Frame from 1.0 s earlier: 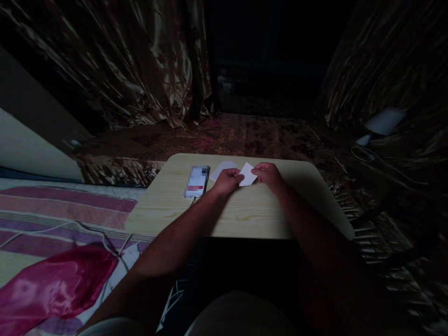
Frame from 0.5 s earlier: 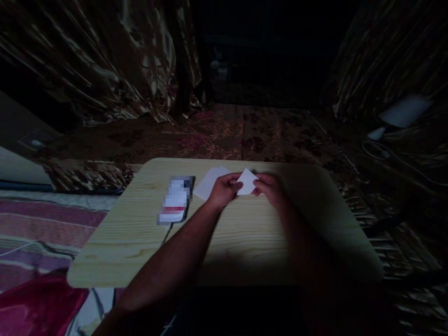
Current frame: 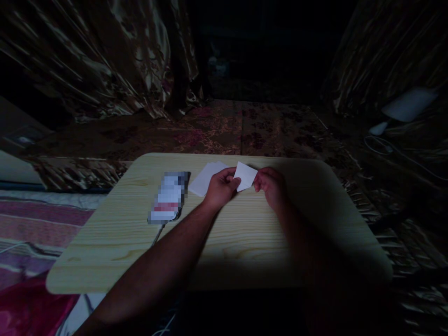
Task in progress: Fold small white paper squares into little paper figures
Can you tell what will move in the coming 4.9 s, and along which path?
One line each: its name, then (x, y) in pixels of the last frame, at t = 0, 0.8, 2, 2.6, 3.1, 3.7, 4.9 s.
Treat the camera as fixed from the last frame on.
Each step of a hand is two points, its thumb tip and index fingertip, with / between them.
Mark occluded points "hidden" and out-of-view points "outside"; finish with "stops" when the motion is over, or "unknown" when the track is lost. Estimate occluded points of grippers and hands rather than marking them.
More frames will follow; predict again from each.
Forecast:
right hand: (258, 173)/(258, 176) (245, 181)/(252, 178) (245, 183)/(246, 183) (243, 187)/(244, 182) (243, 186)/(244, 182) (243, 186)/(244, 183) (243, 188)/(244, 191)

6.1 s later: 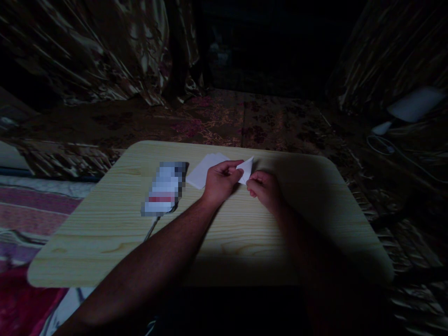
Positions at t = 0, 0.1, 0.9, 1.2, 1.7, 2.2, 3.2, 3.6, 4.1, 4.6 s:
small folded white paper: (245, 171) (247, 172) (247, 174) (248, 174) (249, 177) stops
left hand: (245, 171)/(243, 163) (246, 172)/(245, 164) (247, 174)/(246, 166) (248, 177)/(246, 167) (250, 178)/(250, 168) (252, 179)/(251, 170) (252, 179)/(251, 170) (252, 179)/(251, 170) (251, 179)/(251, 172) (253, 180)/(251, 177)
right hand: (248, 183)/(249, 186) (247, 181)/(250, 187) (249, 177)/(252, 186) (251, 175)/(253, 184) (254, 173)/(257, 181) (256, 172)/(260, 178) (261, 168)/(262, 176) (261, 167)/(263, 176) (261, 165)/(262, 179) (258, 169)/(261, 183)

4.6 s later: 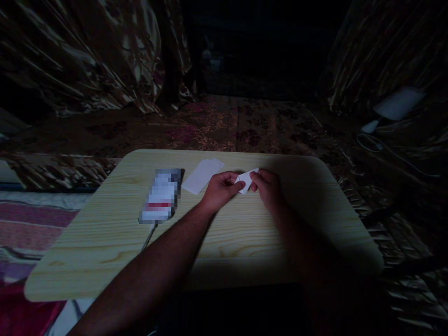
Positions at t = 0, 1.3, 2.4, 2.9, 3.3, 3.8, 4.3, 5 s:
small folded white paper: (246, 180) (242, 181) (244, 180) (242, 181) (240, 184) (238, 186) (238, 186) (238, 181)
left hand: (247, 183)/(244, 181) (240, 178)/(235, 185) (241, 179)/(238, 183) (239, 182)/(239, 176) (237, 181)/(239, 176) (236, 179)/(236, 177) (239, 179)/(237, 176) (236, 176)/(234, 173)
right hand: (251, 173)/(255, 186) (246, 175)/(248, 189) (244, 178)/(250, 186) (244, 179)/(247, 183) (244, 180)/(241, 181) (246, 184)/(240, 183) (246, 186)/(240, 185) (243, 180)/(245, 181)

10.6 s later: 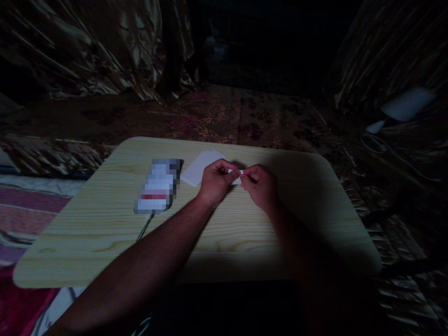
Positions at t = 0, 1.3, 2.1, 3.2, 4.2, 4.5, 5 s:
left hand: (242, 172)/(236, 171) (245, 175)/(240, 170) (244, 178)/(239, 162) (244, 173)/(239, 166) stops

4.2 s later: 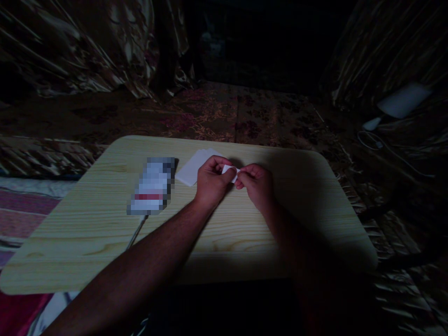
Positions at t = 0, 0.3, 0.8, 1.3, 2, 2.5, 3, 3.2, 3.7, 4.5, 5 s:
left hand: (237, 170)/(230, 165) (238, 171)/(230, 166) (238, 171)/(232, 166) (238, 172)/(234, 165) (235, 168)/(230, 169) (235, 169)/(230, 174) (236, 175)/(227, 181) (235, 177)/(228, 182) (241, 180)/(235, 176) (237, 171)/(231, 174) (238, 172)/(232, 174)

